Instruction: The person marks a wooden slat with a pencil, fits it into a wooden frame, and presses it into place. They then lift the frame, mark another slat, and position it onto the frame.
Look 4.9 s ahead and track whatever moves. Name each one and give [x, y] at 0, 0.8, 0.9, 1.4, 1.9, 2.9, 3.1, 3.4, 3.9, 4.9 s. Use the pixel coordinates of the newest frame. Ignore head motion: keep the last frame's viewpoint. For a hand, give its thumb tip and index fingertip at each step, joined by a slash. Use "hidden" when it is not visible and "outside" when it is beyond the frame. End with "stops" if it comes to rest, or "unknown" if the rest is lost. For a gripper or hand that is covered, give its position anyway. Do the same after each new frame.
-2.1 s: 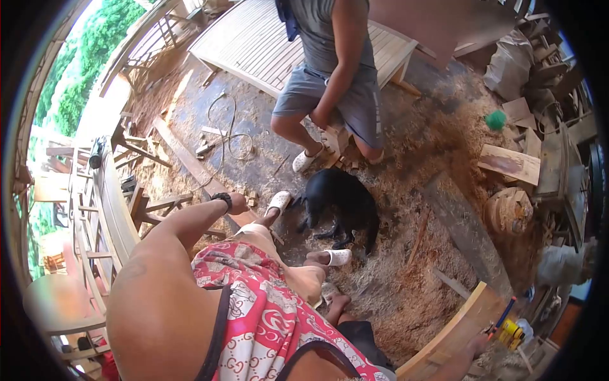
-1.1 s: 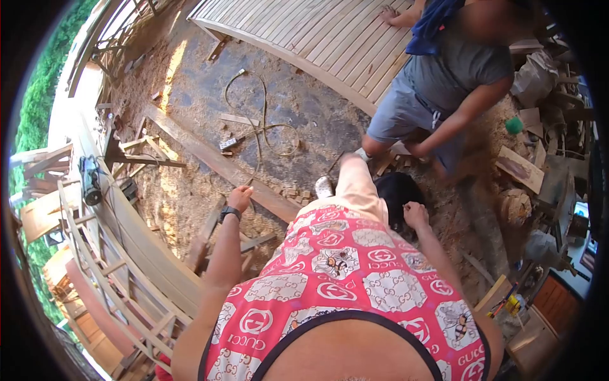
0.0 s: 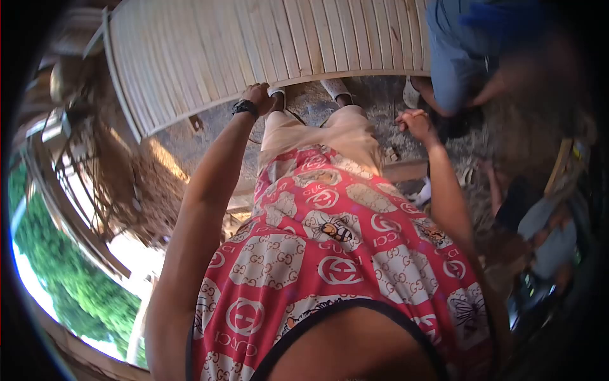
pencil: [411, 115] [351, 107] [346, 101] [334, 92] [333, 92] [334, 91] [333, 91] [333, 91] [331, 92] [313, 129]
left hand: [274, 98]/[267, 88] [316, 66]/[313, 29] [315, 66]/[312, 28] unknown
right hand: [400, 115]/[396, 120] [336, 102]/[339, 104] [331, 95]/[333, 96] [321, 86]/[321, 86] [322, 87]/[321, 87] [322, 85]/[322, 86] [322, 85]/[322, 86] [321, 85]/[322, 86] [319, 86]/[320, 86] [313, 126]/[312, 134]

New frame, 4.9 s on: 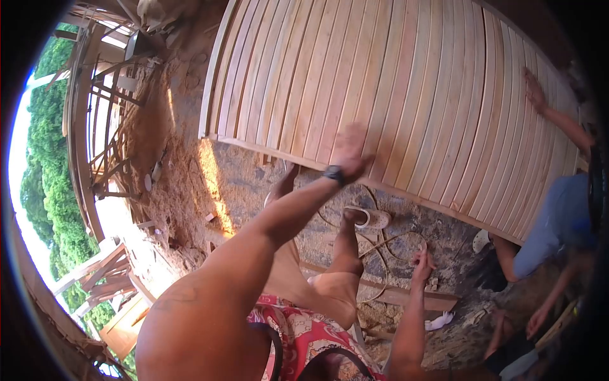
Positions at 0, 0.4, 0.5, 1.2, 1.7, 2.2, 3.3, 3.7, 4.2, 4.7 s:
pencil: [422, 251] [347, 192] [315, 170] [284, 59] [289, 60] [315, 54] hidden hidden hidden hidden
light wooden slat: hidden [305, 56] [305, 56] [269, 42] [268, 34] stops
light wooden slat: hidden [329, 59] [329, 59] [296, 46] [300, 42] [289, 43] stops
light wooden slat: hidden hidden hidden hidden hidden [327, 37] [341, 56] [344, 52] [319, 59] [319, 59]
light wooden slat: hidden hidden hidden hidden hidden hidden [333, 6] [333, 6] [339, 39] [345, 60]
left hand: [375, 154]/[363, 126] [263, 83]/[261, 65] [259, 82]/[258, 65] [254, 71]/[260, 48] [257, 74]/[259, 51] [264, 78]/[267, 53] [304, 78]/[321, 62] [353, 56]/[370, 46] [360, 50]/[374, 43] [360, 51]/[375, 40]
right hand: [426, 249]/[416, 254] [349, 182]/[348, 179] [325, 152]/[327, 149] [278, 54]/[290, 46] [280, 52]/[292, 51] [312, 52]/[337, 47] [343, 62]/[355, 60] [354, 69]/[364, 68] [350, 67]/[363, 69] [362, 90]/[381, 90]

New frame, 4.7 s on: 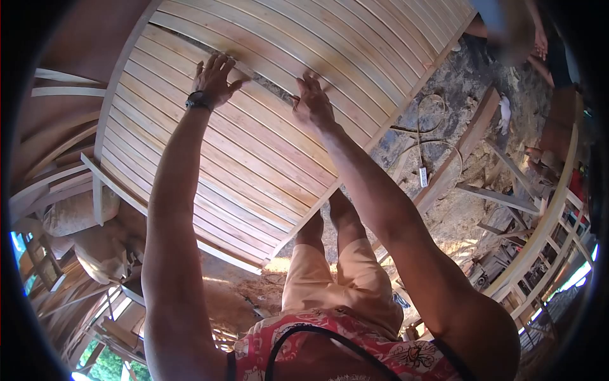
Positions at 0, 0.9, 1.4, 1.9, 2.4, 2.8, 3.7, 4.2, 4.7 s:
light wooden slat: hidden hidden hidden [302, 83] [302, 83] [316, 62] [302, 60] stops
left hand: [243, 81]/[234, 59] [264, 57]/[265, 37] [278, 63]/[277, 43] [349, 124]/[360, 108] [363, 123]/[372, 102] [371, 106]/[384, 94] [373, 107]/[379, 91] [384, 92]/[394, 73] [390, 87]/[395, 72]
right hand: [292, 98]/[300, 77] [299, 96]/[306, 77] [306, 95]/[311, 80] [358, 134]/[366, 117] [378, 135]/[387, 121] [383, 119]/[395, 107] [389, 118]/[393, 108] [388, 96]/[408, 88] [394, 94]/[410, 88]

